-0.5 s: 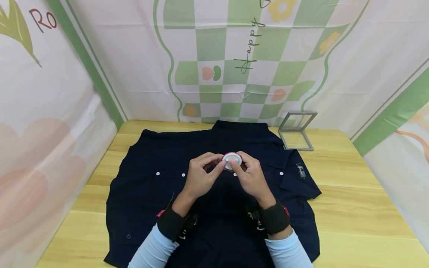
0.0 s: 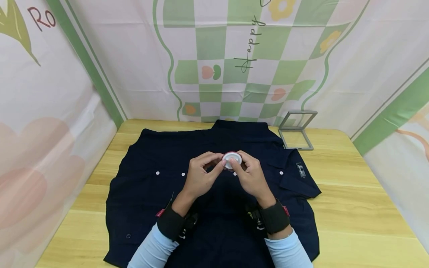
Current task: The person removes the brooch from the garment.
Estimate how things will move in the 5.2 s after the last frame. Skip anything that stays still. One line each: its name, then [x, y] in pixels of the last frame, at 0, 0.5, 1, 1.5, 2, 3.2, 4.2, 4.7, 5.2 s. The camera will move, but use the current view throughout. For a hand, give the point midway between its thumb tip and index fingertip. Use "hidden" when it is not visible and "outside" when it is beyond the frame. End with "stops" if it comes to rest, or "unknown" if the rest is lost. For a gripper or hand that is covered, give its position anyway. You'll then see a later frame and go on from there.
round red brooch with yellow star: [232, 160] [232, 161] [232, 160] [232, 160] [232, 160] [230, 167] [218, 174] [218, 177] [220, 179]
right hand: [236, 161] [236, 161] [236, 161] [236, 160] [236, 162] [234, 168] [234, 176] stops

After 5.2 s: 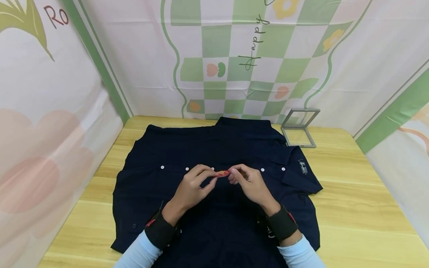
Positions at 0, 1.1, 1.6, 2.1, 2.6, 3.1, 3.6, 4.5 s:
round red brooch with yellow star: [223, 173] [224, 175] [224, 172] [226, 163] [233, 159] [263, 155] [284, 152] [294, 137]
left hand: [224, 179] [227, 181] [227, 178] [223, 172] [231, 171] [266, 175] [285, 177] [289, 169]
right hand: [238, 173] [236, 171] [236, 167] [240, 157] [246, 153] [278, 150] [299, 148] [309, 134]

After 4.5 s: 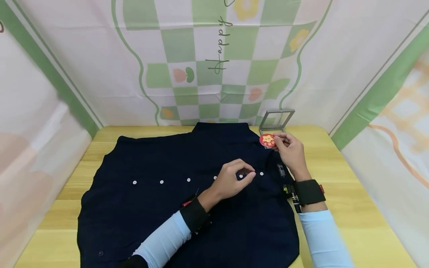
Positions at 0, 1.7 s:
round red brooch with yellow star: [267, 140] [280, 137]
right hand: [282, 136] [293, 133]

